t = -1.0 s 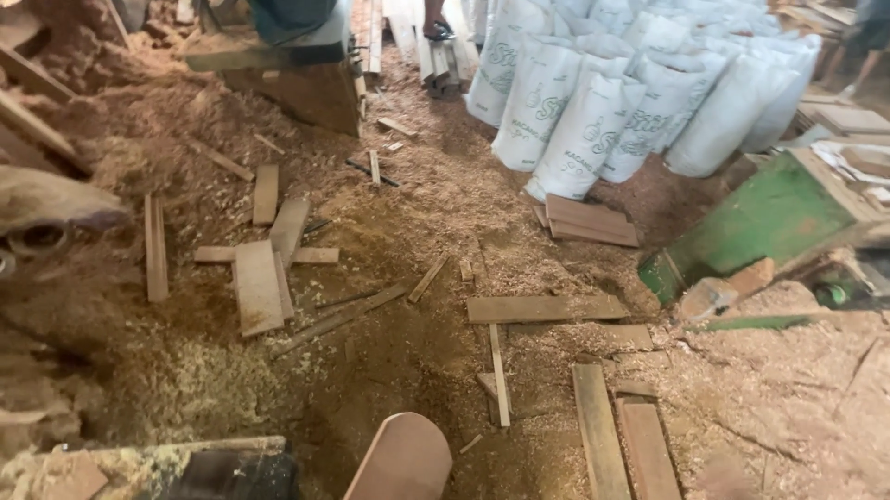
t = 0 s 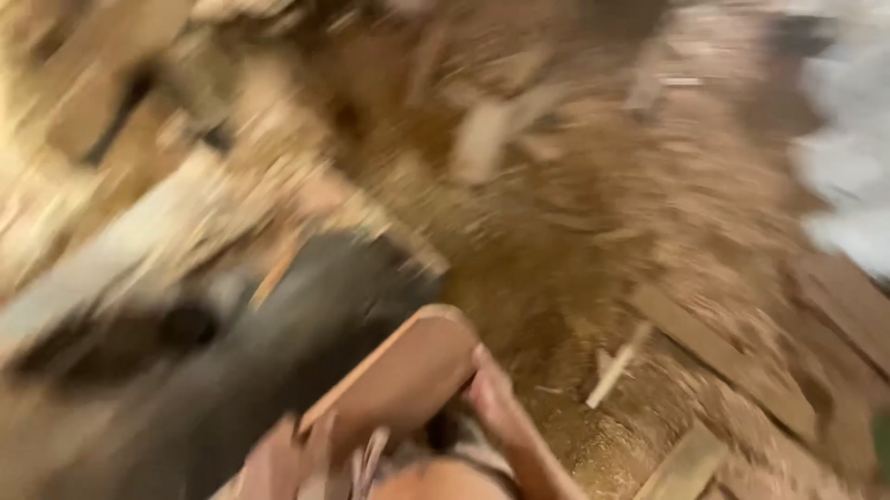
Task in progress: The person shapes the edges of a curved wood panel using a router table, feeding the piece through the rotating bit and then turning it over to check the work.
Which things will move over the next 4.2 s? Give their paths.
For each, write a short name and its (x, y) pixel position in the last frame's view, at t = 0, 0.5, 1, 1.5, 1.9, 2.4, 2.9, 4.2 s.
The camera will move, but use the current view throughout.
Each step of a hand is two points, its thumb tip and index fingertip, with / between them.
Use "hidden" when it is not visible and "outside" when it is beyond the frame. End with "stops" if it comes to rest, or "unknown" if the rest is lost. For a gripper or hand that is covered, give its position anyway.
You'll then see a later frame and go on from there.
wooden panel with rounded end: (373, 410) (300, 493) (286, 483) (289, 456) (268, 442) (249, 444) (245, 447) (242, 452)
left hand: (331, 413)/(304, 445) (260, 482)/outside outside outside outside outside outside outside
right hand: (480, 355)/(472, 375) (352, 359)/(363, 342) (323, 372)/(337, 347) (287, 366)/(315, 343) (261, 361)/(298, 334) (245, 362)/(281, 336) stops

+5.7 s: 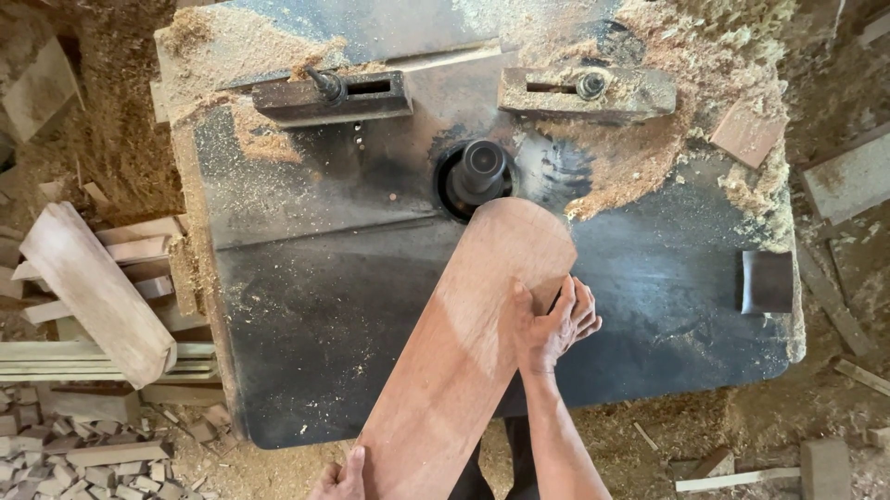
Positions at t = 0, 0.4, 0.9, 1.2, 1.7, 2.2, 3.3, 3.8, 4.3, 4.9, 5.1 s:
wooden panel with rounded end: (456, 367) (459, 371) (458, 376) (458, 377) (460, 379) (460, 379) (462, 382) (457, 390) (475, 390) (473, 368) (470, 365)
left hand: (359, 446)/(345, 491) (362, 451)/(352, 494) (366, 457)/outside (366, 459)/outside (371, 463)/outside (374, 465)/outside (381, 476)/outside unknown
right hand: (516, 287)/(568, 279) (512, 286)/(566, 279) (509, 288)/(563, 279) (508, 288)/(561, 278) (506, 287)/(559, 276) (502, 291)/(555, 277) (498, 292)/(549, 276) (493, 292)/(540, 275) (541, 307)/(581, 293) (532, 288)/(581, 277) (531, 284)/(579, 275)

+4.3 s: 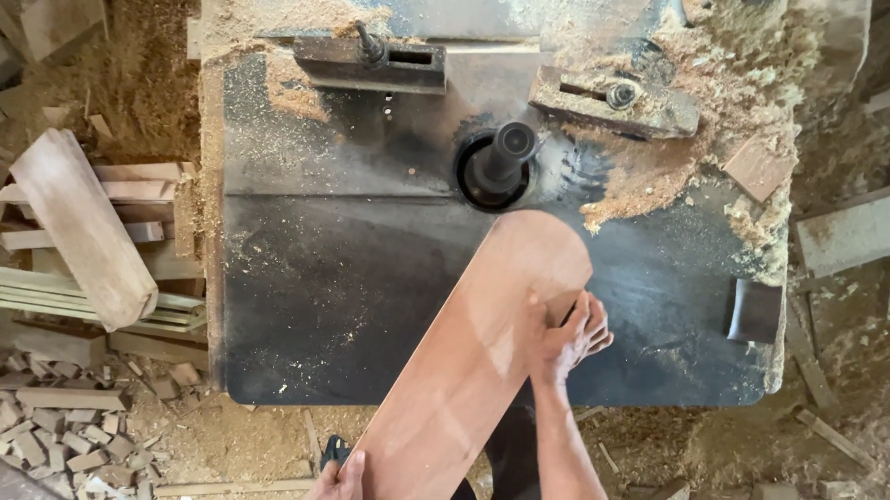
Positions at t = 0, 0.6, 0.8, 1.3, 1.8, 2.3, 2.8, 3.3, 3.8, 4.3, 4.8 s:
wooden panel with rounded end: (462, 375) (462, 354) (461, 350) (461, 348) (460, 347) (464, 348) (464, 350) (463, 353) stops
left hand: (358, 453)/(352, 485) (356, 429)/(339, 454) (354, 428)/(335, 455) (353, 423)/(338, 457) (352, 423)/(340, 457) (358, 427)/(347, 454) (357, 433)/(351, 469) (357, 439)/(351, 474) (360, 442)/(358, 476) (364, 447)/(356, 486) (366, 450)/(364, 487)
right hand: (541, 301)/(582, 294) (536, 280)/(584, 278) (536, 277)/(583, 275) (532, 275)/(582, 272) (532, 273)/(581, 270) (528, 272)/(580, 270) (530, 275)/(579, 270) (528, 277)/(576, 269) (526, 276)/(574, 269) stops

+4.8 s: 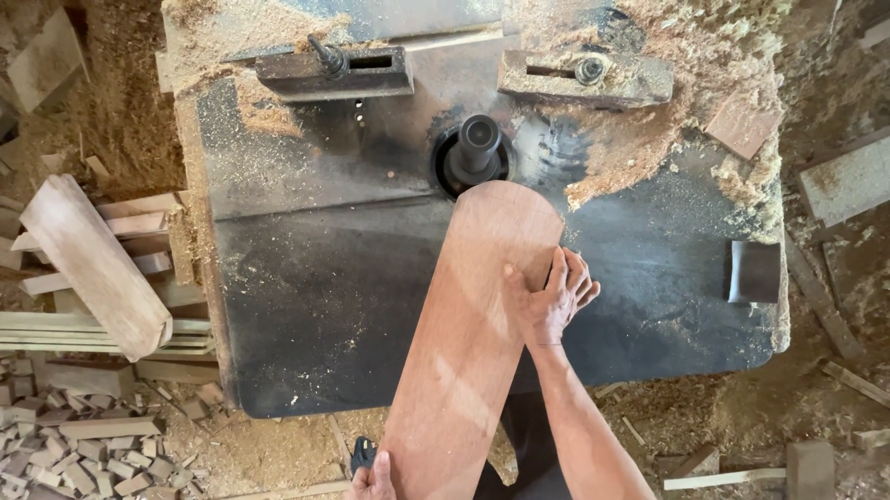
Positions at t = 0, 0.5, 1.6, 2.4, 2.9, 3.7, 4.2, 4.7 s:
wooden panel with rounded end: (464, 354) (466, 356) (463, 363) (462, 369) (477, 369) (470, 350) stops
right hand: (508, 268)/(554, 251) (505, 268)/(553, 251) (502, 271)/(546, 248) (492, 273)/(536, 246) (526, 280)/(574, 265) (519, 263)/(568, 247) stops

